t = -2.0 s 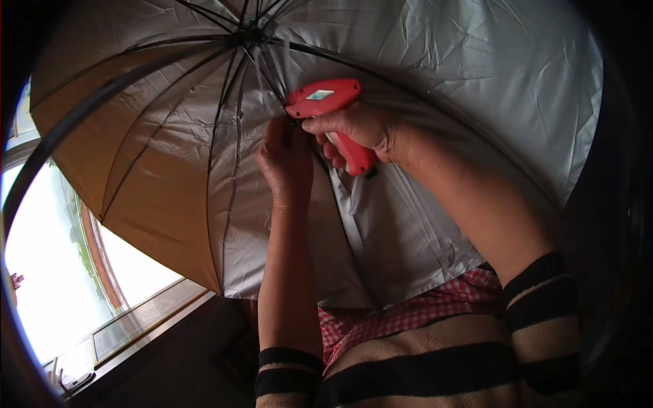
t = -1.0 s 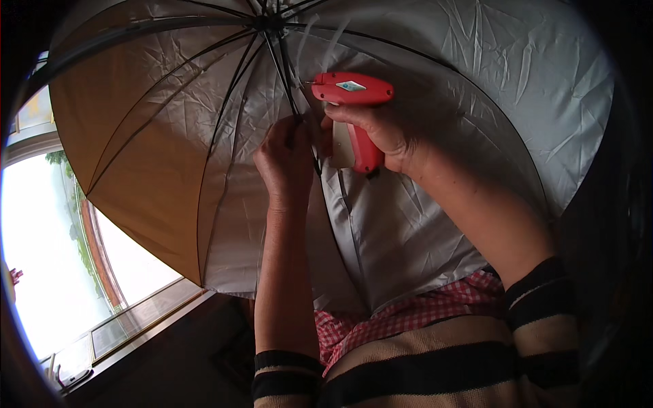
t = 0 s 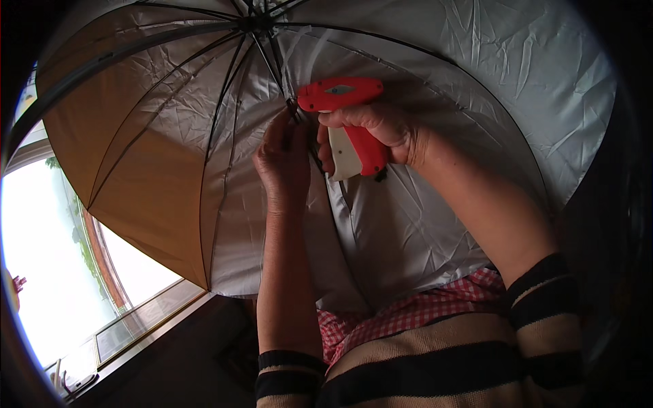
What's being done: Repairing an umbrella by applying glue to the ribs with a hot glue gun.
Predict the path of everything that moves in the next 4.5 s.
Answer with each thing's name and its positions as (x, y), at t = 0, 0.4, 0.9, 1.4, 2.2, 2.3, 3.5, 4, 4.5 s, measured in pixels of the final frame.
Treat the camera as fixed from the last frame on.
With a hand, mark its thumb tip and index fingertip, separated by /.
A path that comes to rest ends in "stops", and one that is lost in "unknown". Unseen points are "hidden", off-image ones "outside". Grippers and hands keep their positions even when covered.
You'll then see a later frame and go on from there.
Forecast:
brown and silver umbrella: (314, 138) (319, 143) (342, 155) (341, 144) (335, 140) (335, 141) (332, 142) (349, 130) (341, 139)
red gun tool with blue-green label: (345, 104) (346, 103) (417, 151) (386, 105) (372, 103) (371, 103) (432, 64) (414, 121) (378, 105)
left hand: (302, 130)/(294, 110) (302, 128)/(294, 111) (344, 113)/(317, 111) (321, 117)/(317, 116) (321, 118)/(315, 109) (321, 118)/(316, 108) (288, 112)/(282, 108) (334, 105)/(328, 103) (325, 122)/(323, 116)
right hand: (324, 120)/(320, 137) (321, 121)/(316, 125) (398, 155)/(383, 155) (364, 110)/(353, 108) (348, 113)/(341, 110) (349, 112)/(341, 111) (404, 81)/(399, 99) (394, 127)/(378, 125) (358, 117)/(349, 107)

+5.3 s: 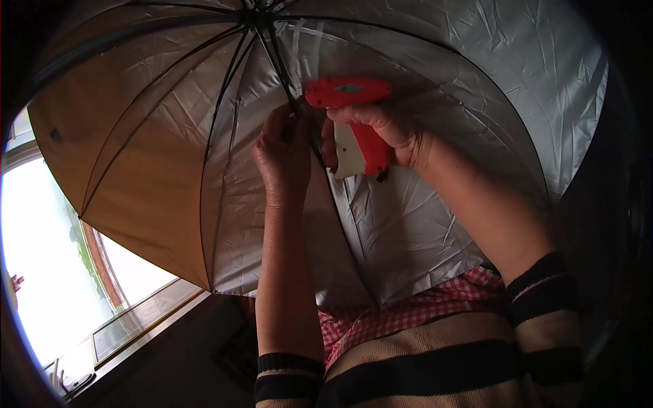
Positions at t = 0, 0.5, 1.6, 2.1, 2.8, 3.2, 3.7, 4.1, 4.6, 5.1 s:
brown and silver umbrella: (316, 138) (315, 142) (344, 134) (317, 140) (318, 139) (315, 142) (313, 141) (322, 144) (314, 151) (318, 146)
red gun tool with blue-green label: (351, 102) (350, 104) (411, 134) (382, 128) (354, 106) (351, 101) (348, 99) (345, 99) (389, 118) (359, 113)
left hand: (302, 122)/(298, 109) (304, 124)/(301, 113) (324, 93)/(311, 103) (293, 123)/(287, 122) (301, 117)/(298, 108) (301, 118)/(300, 111) (298, 120)/(298, 116) (303, 118)/(303, 115) (258, 116)/(231, 114) (286, 110)/(282, 114)
right hand: (332, 111)/(322, 119) (330, 119)/(322, 138) (388, 140)/(375, 140) (362, 136)/(353, 137) (332, 118)/(324, 115) (337, 113)/(331, 134) (327, 113)/(327, 136) (321, 121)/(326, 135) (368, 130)/(359, 137) (338, 124)/(322, 117)

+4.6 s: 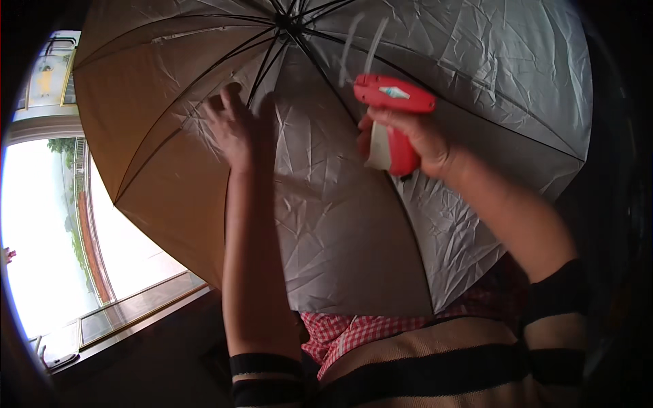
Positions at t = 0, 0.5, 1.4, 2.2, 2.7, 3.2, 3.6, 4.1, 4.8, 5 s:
brown and silver umbrella: (321, 138) (325, 133) (316, 130) (305, 131) (316, 125) (357, 100) (364, 99) (365, 116) (332, 214) (334, 195)
red gun tool with blue-green label: (395, 106) (368, 101) (350, 89) (339, 85) (335, 83) (612, 244) (549, 253) (536, 235) stops
red gun tool with yellow label: hidden hidden hidden hidden hidden hidden (522, 335) (522, 335) (546, 331) (553, 329)
left hand: (272, 99)/(248, 94) (299, 96)/(295, 100) (299, 101)/(296, 96) (299, 101)/(299, 94) (298, 104)/(295, 98) (323, 105)/(316, 73) (351, 188)/(343, 155) (351, 296)/(354, 281) (341, 267)/(333, 251) (323, 174)/(306, 162)
right hand: (376, 110)/(367, 120) (348, 104)/(333, 101) (323, 91)/(318, 90) (316, 90)/(309, 113) (315, 91)/(317, 106) (612, 240)/(597, 225) (548, 254)/(546, 239) (537, 290)/(536, 290) (522, 327)/(522, 314) (552, 319)/(545, 304)

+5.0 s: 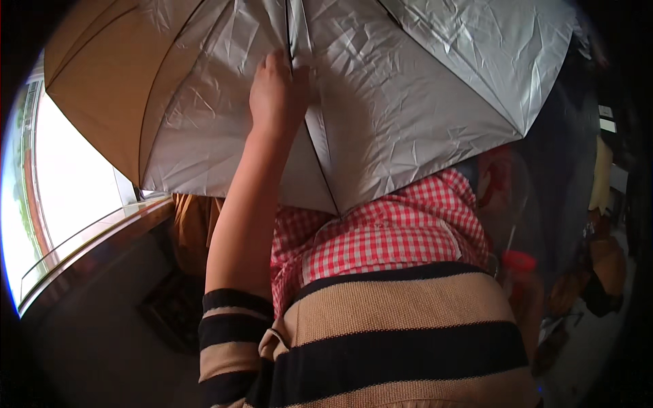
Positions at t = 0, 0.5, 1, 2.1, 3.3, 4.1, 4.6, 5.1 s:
brown and silver umbrella: (311, 92) (316, 56) hidden (318, 61) (306, 71) stops
red gun tool with yellow label: (518, 265) (368, 70) (357, 66) (346, 61) (343, 62) (345, 59) (342, 57) (396, 43)
left hand: (302, 71)/(286, 59) (304, 55)/(300, 53) unknown
right hand: (516, 255)/(506, 243) (351, 72)/(345, 73) (338, 68)/(333, 65) (326, 68)/(321, 71) (324, 66)/(319, 62) (329, 62)/(315, 68) (324, 57)/(313, 66) (369, 53)/(358, 58)

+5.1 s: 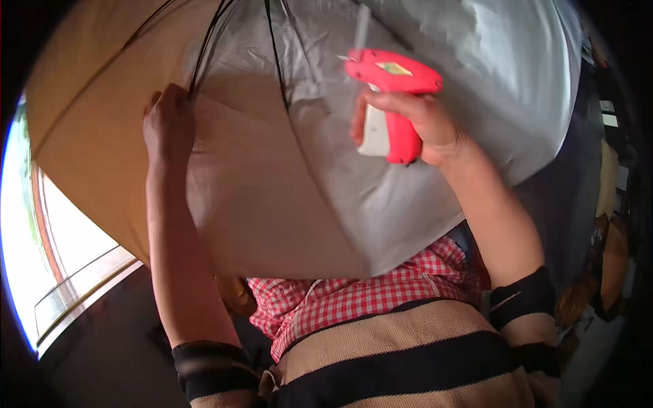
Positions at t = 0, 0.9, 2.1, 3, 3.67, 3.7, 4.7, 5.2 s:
brown and silver umbrella: (296, 117) (293, 128) (309, 119) (303, 132) (308, 122) (309, 117) (312, 131) (316, 132)
red gun tool with yellow label: (395, 86) (334, 114) (356, 113) (346, 114) (341, 114) (340, 114) (361, 123) (360, 118)
left hand: (196, 98)/(195, 96) (284, 112)/(282, 107) (284, 105)/(275, 101) (294, 110)/(294, 105) (305, 109)/(304, 104) (301, 110)/(300, 106) (299, 117)/(298, 112) (309, 112)/(311, 108)
right hand: (362, 104)/(349, 108) (311, 128)/(308, 121) (332, 126)/(327, 114) (325, 125)/(316, 120) (315, 123)/(310, 121) (315, 122)/(311, 121) (338, 132)/(334, 128) (341, 130)/(334, 131)

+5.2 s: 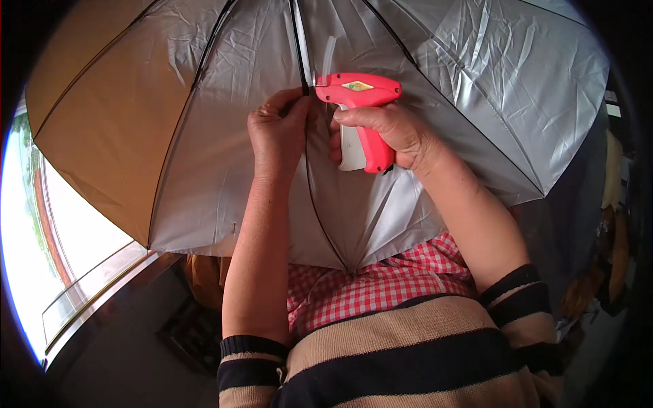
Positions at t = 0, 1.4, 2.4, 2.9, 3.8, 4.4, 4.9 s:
brown and silver umbrella: (316, 117) (307, 119) (307, 120) (300, 114) (314, 122) (316, 121) (305, 121)
red gun tool with yellow label: (360, 102) (348, 108) (346, 102) (386, 85) (360, 113) (357, 107) (404, 96)
left hand: (308, 98)/(310, 94) (292, 100)/(291, 96) (296, 100)/(298, 94) (242, 98)/(241, 92) (302, 105)/(302, 100) (311, 99)/(312, 97) (221, 100)/(218, 97)
right hand: (341, 115)/(334, 116) (323, 119)/(320, 103) (324, 113)/(312, 113) (359, 105)/(348, 107) (335, 123)/(330, 115) (335, 117)/(327, 113) (371, 115)/(362, 118)

